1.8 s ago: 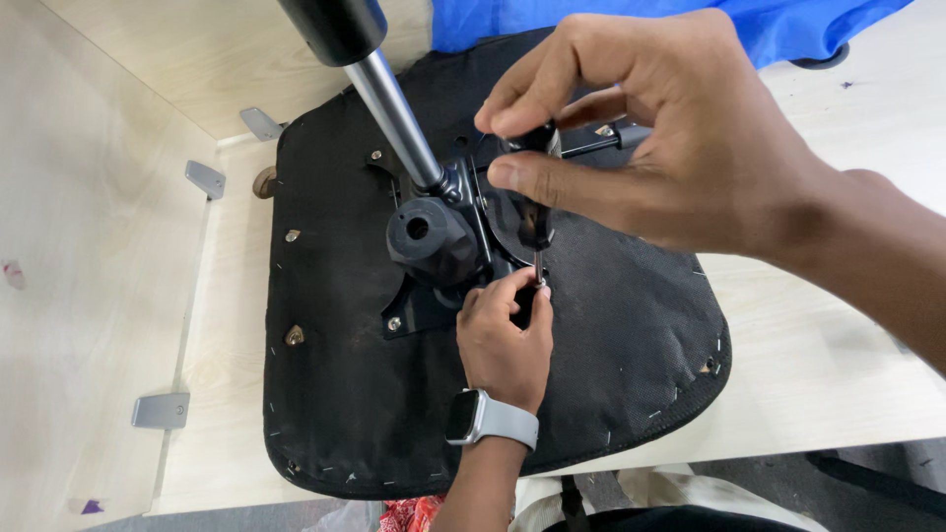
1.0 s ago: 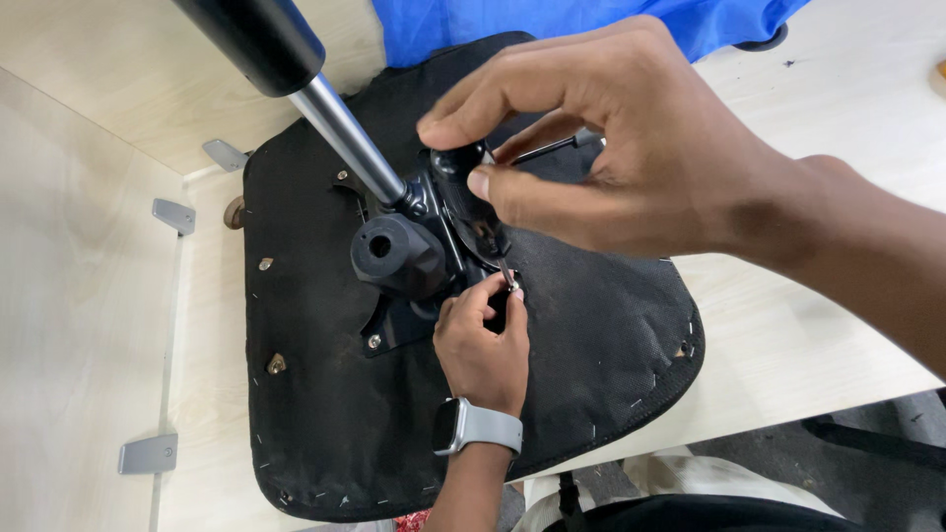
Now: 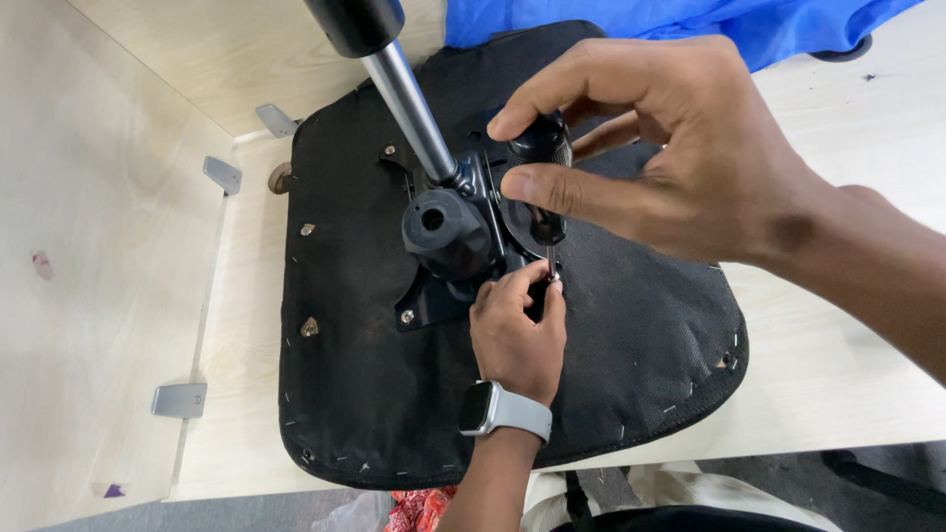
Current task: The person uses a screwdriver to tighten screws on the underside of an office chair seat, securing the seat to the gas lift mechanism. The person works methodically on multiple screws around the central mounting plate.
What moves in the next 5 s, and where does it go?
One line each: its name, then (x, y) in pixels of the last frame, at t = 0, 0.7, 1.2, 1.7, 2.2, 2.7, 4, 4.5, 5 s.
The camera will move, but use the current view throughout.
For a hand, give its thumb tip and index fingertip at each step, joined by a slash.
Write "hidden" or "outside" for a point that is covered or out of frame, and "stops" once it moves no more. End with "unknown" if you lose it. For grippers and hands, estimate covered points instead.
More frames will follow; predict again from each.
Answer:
right hand: (534, 181)/(512, 129) (536, 170)/(511, 133) (524, 190)/(520, 132) (531, 186)/(524, 128) (549, 171)/(529, 125) (551, 183)/(525, 132) (565, 176)/(540, 132) (543, 192)/(545, 139) (558, 182)/(559, 128)

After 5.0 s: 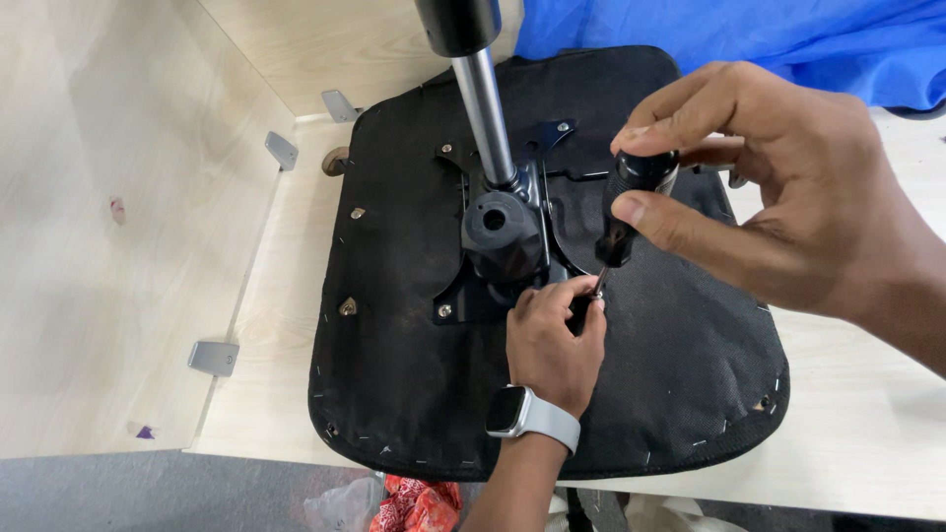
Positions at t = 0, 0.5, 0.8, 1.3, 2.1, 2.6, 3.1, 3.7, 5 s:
black-handled screwdriver: (625, 222) (609, 222) (612, 225) (606, 232) (593, 232) (608, 223) (613, 230) (623, 226) (632, 221)
right hand: (636, 198)/(648, 146) (647, 178)/(618, 138) (624, 193)/(620, 153) (615, 213)/(605, 171) (597, 223)/(603, 179) (621, 206)/(617, 159) (669, 208)/(628, 185) (616, 209)/(664, 183) (614, 193)/(619, 161)

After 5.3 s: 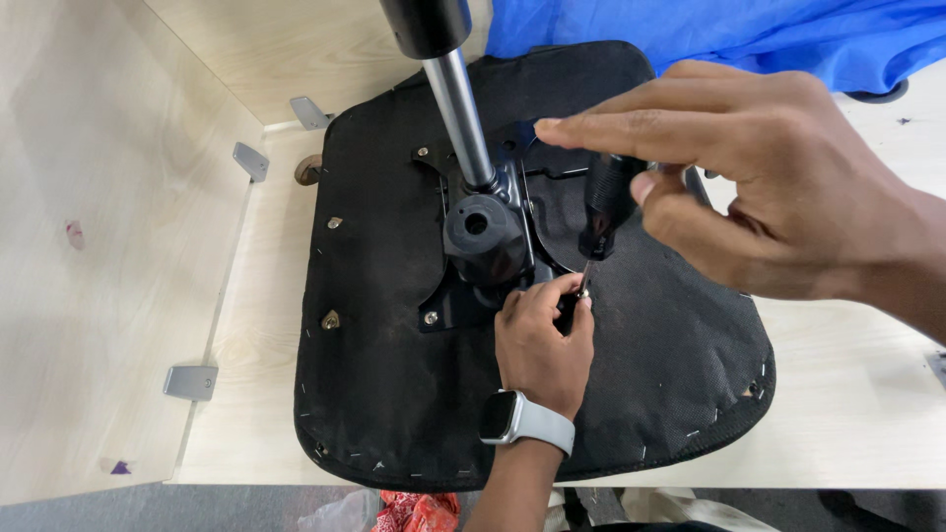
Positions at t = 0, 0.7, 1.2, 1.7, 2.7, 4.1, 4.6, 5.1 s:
black-handled screwdriver: (605, 217) (612, 218) (599, 223) (606, 223) (603, 227) (597, 225) (583, 231) (603, 226)
right hand: (661, 187)/(570, 125) (605, 218)/(621, 166) (629, 205)/(588, 154) (600, 216)/(640, 154) (625, 202)/(618, 161) (636, 199)/(607, 164) (626, 206)/(589, 177) (603, 216)/(647, 150)

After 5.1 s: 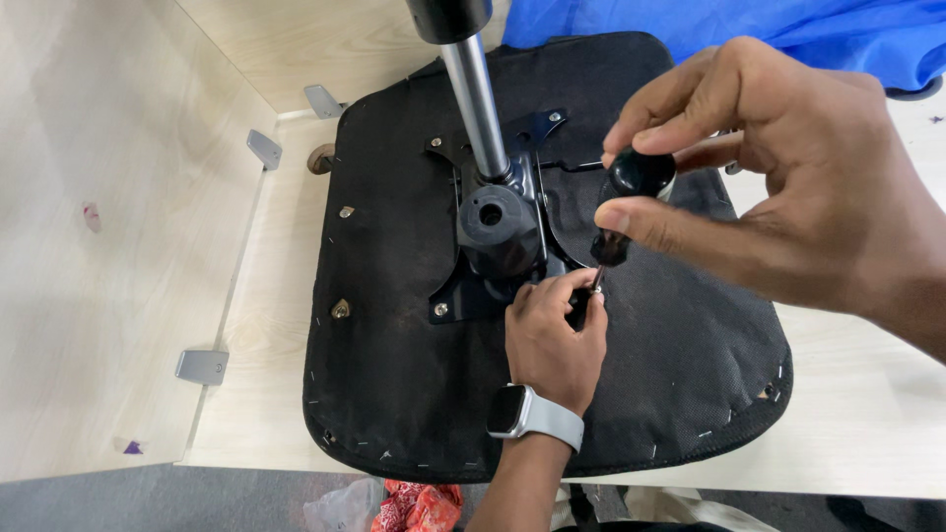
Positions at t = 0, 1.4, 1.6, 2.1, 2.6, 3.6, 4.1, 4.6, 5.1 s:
black-handled screwdriver: (621, 222) (609, 228) (612, 227) (621, 226) (613, 231) (607, 230) (604, 229) (608, 226) (593, 228)
right hand: (621, 212)/(670, 144) (646, 201)/(644, 160) (628, 211)/(661, 158) (599, 237)/(630, 171) (623, 203)/(628, 160) (604, 237)/(611, 159) (604, 218)/(631, 172) (599, 228)/(626, 155) (615, 211)/(601, 178)

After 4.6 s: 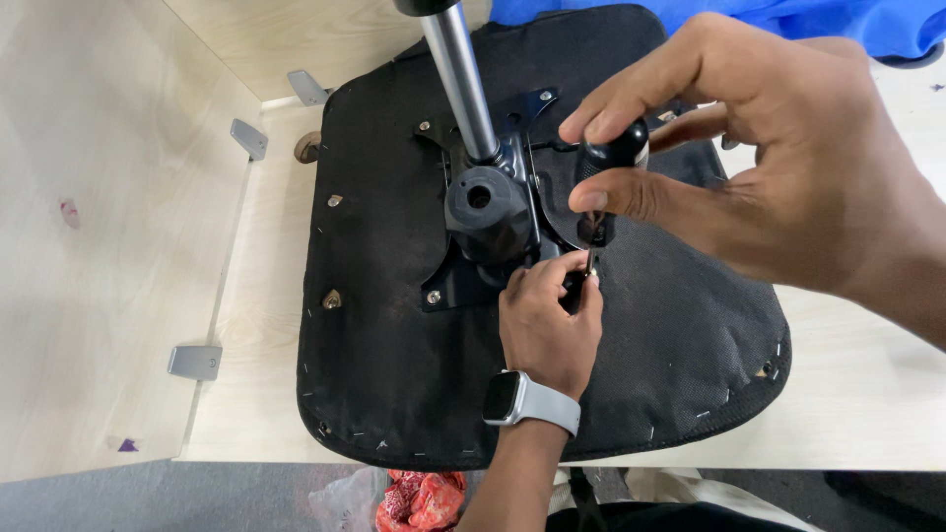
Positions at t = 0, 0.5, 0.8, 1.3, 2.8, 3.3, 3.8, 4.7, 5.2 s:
right hand: (592, 206)/(620, 126) (609, 187)/(594, 152) (628, 180)/(603, 147) (614, 196)/(620, 160) (593, 213)/(610, 146) (597, 190)/(617, 147) (619, 168)/(594, 143) (611, 181)/(593, 141) (622, 168)/(596, 149)

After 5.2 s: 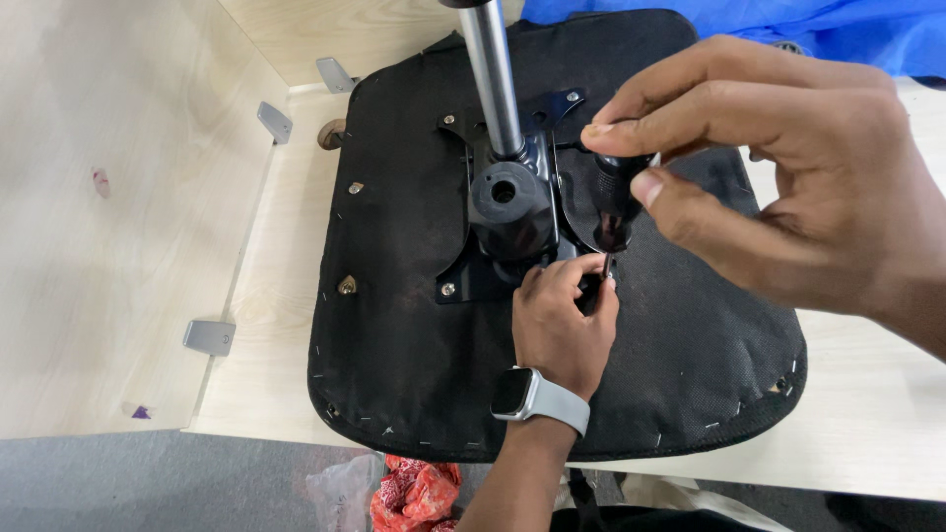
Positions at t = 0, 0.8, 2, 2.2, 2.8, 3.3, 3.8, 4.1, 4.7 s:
black-handled screwdriver: (618, 208) (629, 203) (621, 204) (624, 203) (633, 207) (619, 205) (621, 197) (611, 194) (611, 189)
right hand: (649, 172)/(625, 152) (639, 179)/(631, 142) (646, 172)/(625, 152) (637, 185)/(617, 150) (628, 198)/(622, 140) (645, 179)/(637, 127) (633, 176)/(647, 124) (648, 165)/(648, 120) (617, 173)/(653, 109)

